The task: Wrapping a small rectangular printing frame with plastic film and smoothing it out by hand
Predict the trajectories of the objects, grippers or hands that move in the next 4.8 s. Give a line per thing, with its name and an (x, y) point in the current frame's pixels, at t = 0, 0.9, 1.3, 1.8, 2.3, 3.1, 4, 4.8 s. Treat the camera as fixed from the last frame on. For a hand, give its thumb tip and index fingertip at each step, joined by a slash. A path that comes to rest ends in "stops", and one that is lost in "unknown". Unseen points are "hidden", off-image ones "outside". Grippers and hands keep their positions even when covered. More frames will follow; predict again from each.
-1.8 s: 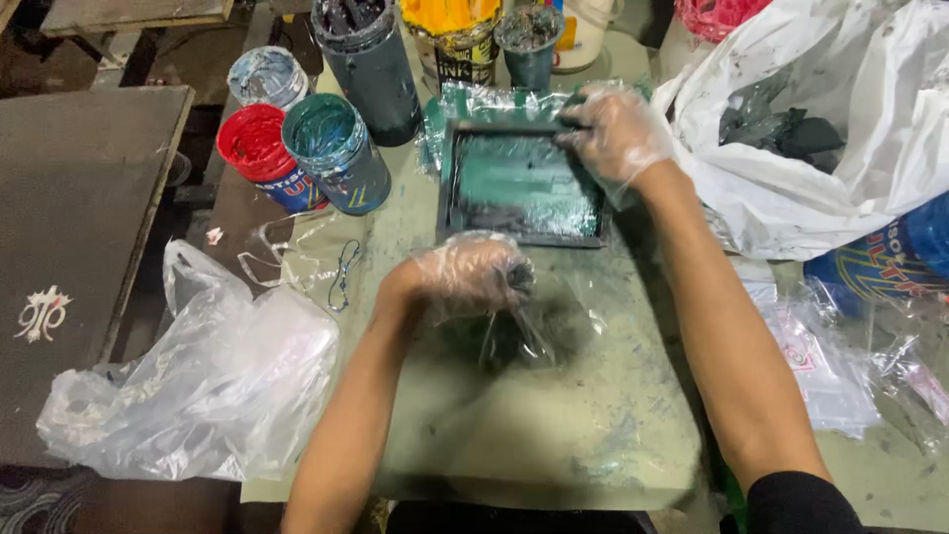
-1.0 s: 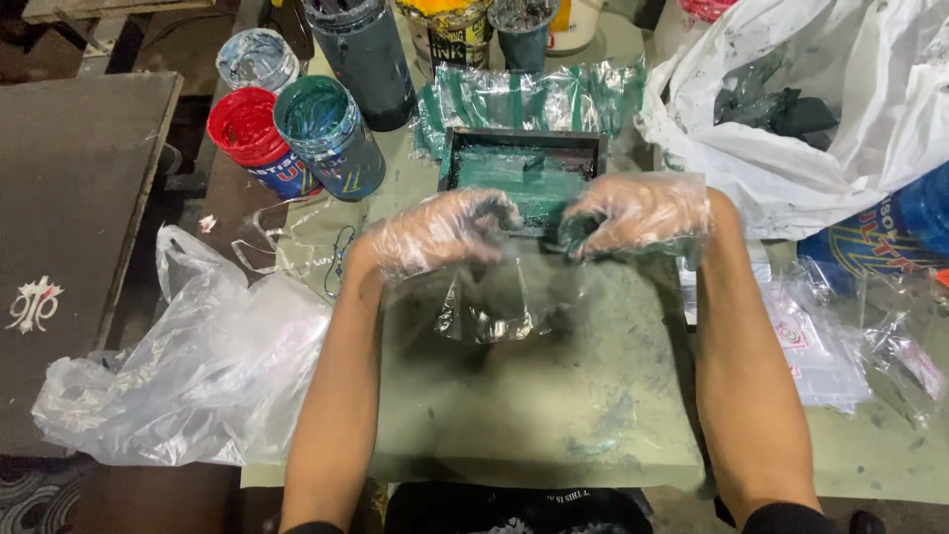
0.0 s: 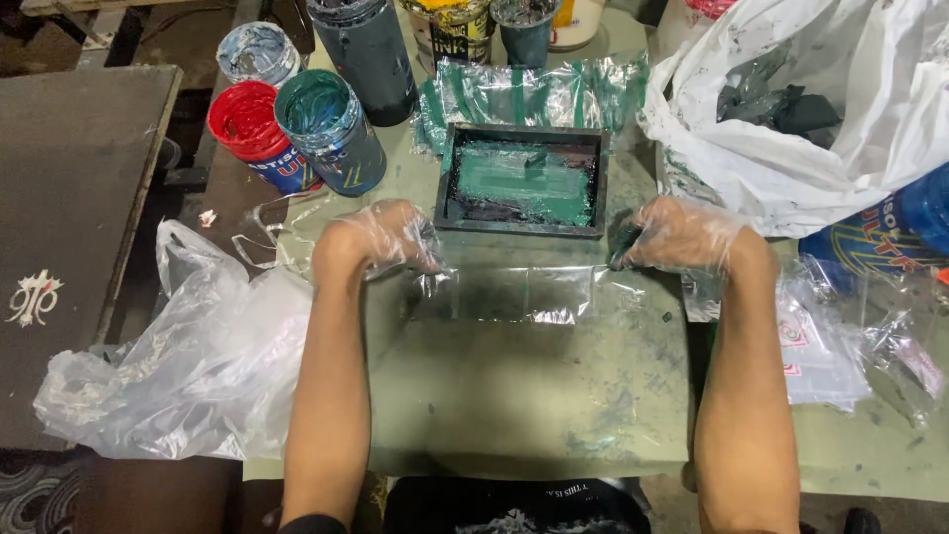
small black printing frame with green ink: (522, 179) (522, 179) (522, 179) (522, 179) (522, 179) (519, 182) (556, 163) (592, 213)
small ink-covered green squeegee: (534, 160) (534, 160) (534, 160) (534, 160) (534, 160) (534, 160) (594, 144) (622, 176)
left hand: (435, 274)/(421, 259) (408, 267)/(397, 266) (406, 261)/(398, 259) (388, 257)/(382, 250) (381, 254)/(377, 246) (446, 196)/(440, 201) (483, 122)/(457, 94) (569, 128)/(536, 151)
right hand: (626, 260)/(627, 247) (646, 246)/(654, 231) (632, 242)/(635, 228) (632, 222)/(630, 217) (644, 213)/(635, 206) (563, 156)/(553, 147) (622, 154)/(616, 118) (639, 178)/(635, 169)

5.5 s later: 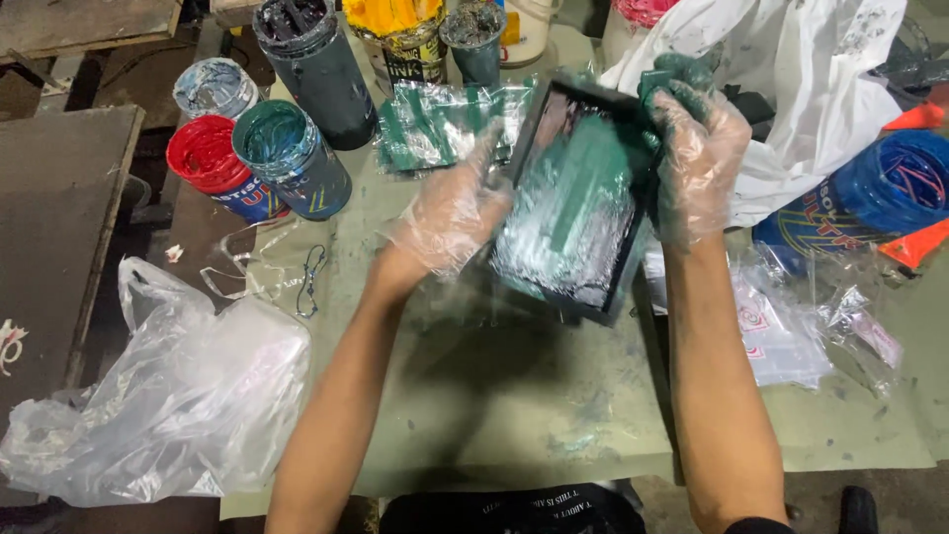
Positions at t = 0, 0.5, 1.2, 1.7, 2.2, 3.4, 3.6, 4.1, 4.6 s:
small black printing frame with green ink: (575, 200) (557, 209) (546, 204) (574, 250) (565, 275) (586, 264) (628, 236) (572, 274) (564, 280)
small ink-covered green squeegee: (647, 136) (619, 149) (586, 163) (608, 205) (586, 229) (620, 213) (670, 181) (596, 230) (583, 235)
left hand: (504, 194)/(495, 118) (489, 206)/(505, 200) (477, 222)/(491, 186) (506, 251)/(496, 247) (504, 259)/(483, 214) (543, 246)/(524, 199) (546, 209)/(549, 146) (554, 245)/(562, 205) (504, 254)/(490, 220)
right hand: (656, 93)/(657, 85) (628, 147)/(661, 121) (586, 163)/(606, 136) (604, 193)/(616, 175) (591, 232)/(599, 222) (621, 205)/(627, 195) (676, 176)/(680, 161) (603, 227)/(609, 217) (591, 248)/(597, 235)

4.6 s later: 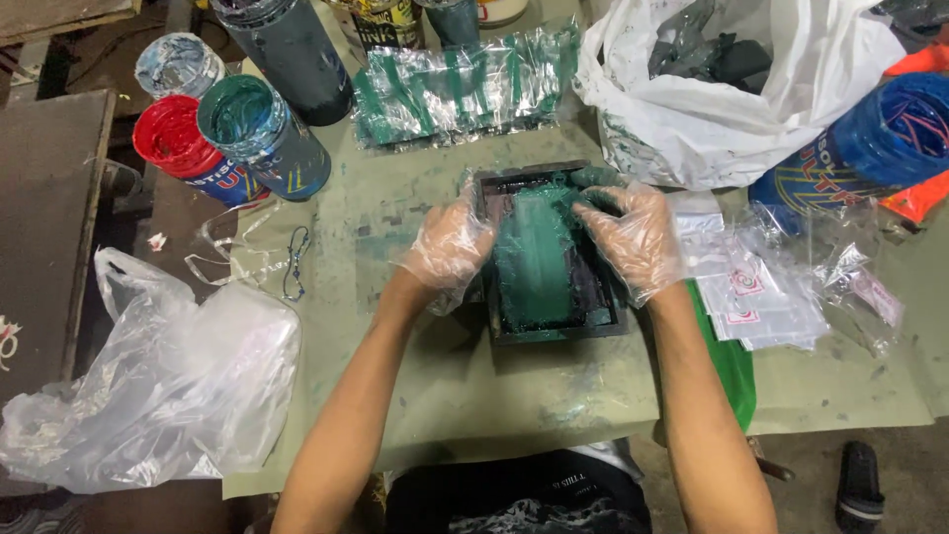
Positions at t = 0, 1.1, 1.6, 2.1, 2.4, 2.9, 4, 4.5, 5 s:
small ink-covered green squeegee: (566, 206) (567, 208) (569, 189) (559, 183) (546, 185) (529, 183) (526, 184) (541, 282) (527, 189)
left hand: (486, 229)/(472, 195) (493, 233)/(464, 232) (512, 216)/(548, 177) (511, 204)/(517, 179) (512, 213)/(517, 181) (500, 212)/(512, 176) (498, 212)/(510, 172) (496, 214)/(510, 171) (509, 213)/(515, 175)
right hand: (575, 219)/(581, 205) (573, 211)/(575, 200) (581, 206)/(578, 181) (594, 163)/(585, 163) (553, 201)/(548, 200) (539, 204)/(541, 203) (544, 220)/(544, 227) (550, 296)/(545, 301) (532, 213)/(529, 223)

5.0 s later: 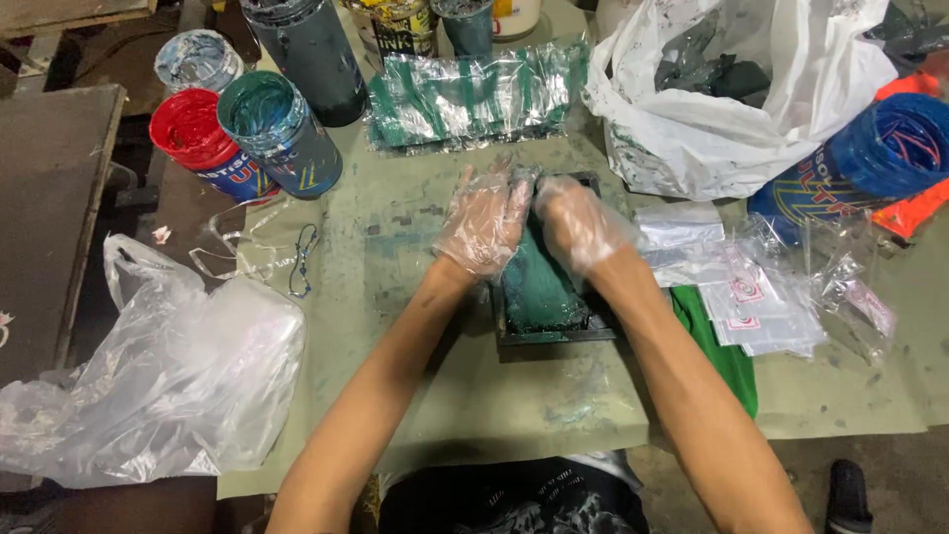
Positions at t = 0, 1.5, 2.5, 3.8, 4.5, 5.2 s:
small black printing frame with green ink: (552, 263) (555, 255) (561, 250) (619, 228) (622, 162) (503, 232)
clear plastic film sheet: (455, 264) (455, 264) (455, 264) (486, 251) (482, 249) (409, 241)
small ink-covered green squeegee: (541, 193) (539, 258) (574, 192) (642, 173) (646, 103) (524, 179)
left hand: (524, 214)/(531, 178) (536, 179)/(523, 131) (507, 157)/(503, 130) (469, 244)/(459, 177) (435, 202)/(418, 196) (448, 159)/(431, 165)
right hand: (546, 216)/(542, 226) (557, 261)/(552, 248) (587, 197)/(575, 180) (646, 170)/(648, 163) (643, 108)/(638, 105) (537, 179)/(536, 172)

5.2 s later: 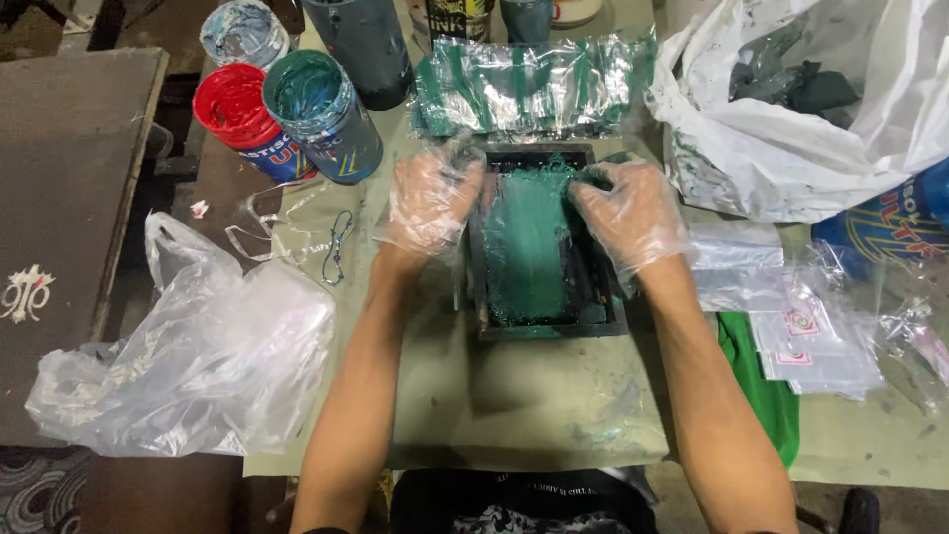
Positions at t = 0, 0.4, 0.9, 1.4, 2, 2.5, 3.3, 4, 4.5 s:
small black printing frame with green ink: (544, 242) (548, 216) (527, 249) (527, 258) stops
clear plastic film sheet: (482, 267) (482, 267) (482, 267) (482, 267) (482, 267) (482, 267) (440, 266) (434, 255) (435, 265)
small ink-covered green squeegee: (571, 187) (585, 161) hidden hidden hidden (566, 199) (562, 201) stops
left hand: (494, 162)/(475, 165) (501, 141)/(489, 149) (458, 190)/(448, 206) (466, 197)/(451, 214) (476, 197)/(454, 213) (473, 187)/(453, 190) (434, 232)/(422, 227) (385, 245)/(385, 239) (401, 234)/(382, 229)
right hand: (585, 189)/(584, 180) (593, 154)/(590, 160) (595, 181)/(602, 188) (591, 191)/(604, 206) (581, 202)/(591, 216) (577, 198)/(576, 189) stops

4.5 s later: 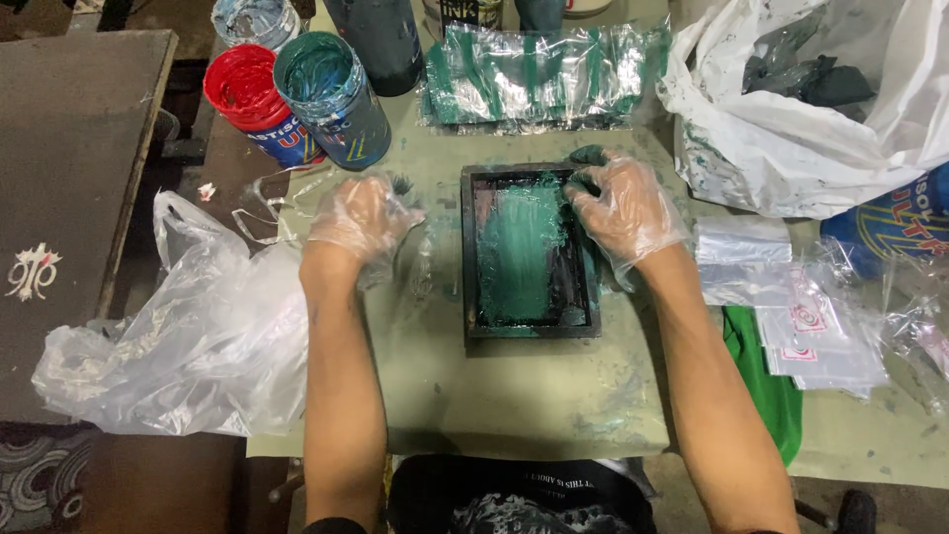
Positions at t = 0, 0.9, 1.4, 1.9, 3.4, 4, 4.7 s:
small ink-covered green squeegee: (566, 193) (555, 182) (542, 191) (538, 190) (526, 237) (525, 214) (522, 186)
left hand: (408, 221)/(389, 217) (502, 172)/(483, 165) (483, 191)/(475, 174) (457, 186)/(431, 185) (503, 173)/(486, 162) (509, 178)/(485, 161) (507, 183)/(490, 169)
right hand: (592, 193)/(586, 185) (557, 177)/(554, 166) (581, 165)/(567, 169) (549, 209)/(555, 205) (538, 267)/(534, 258) (537, 241)/(530, 233) (528, 218)/(522, 214)

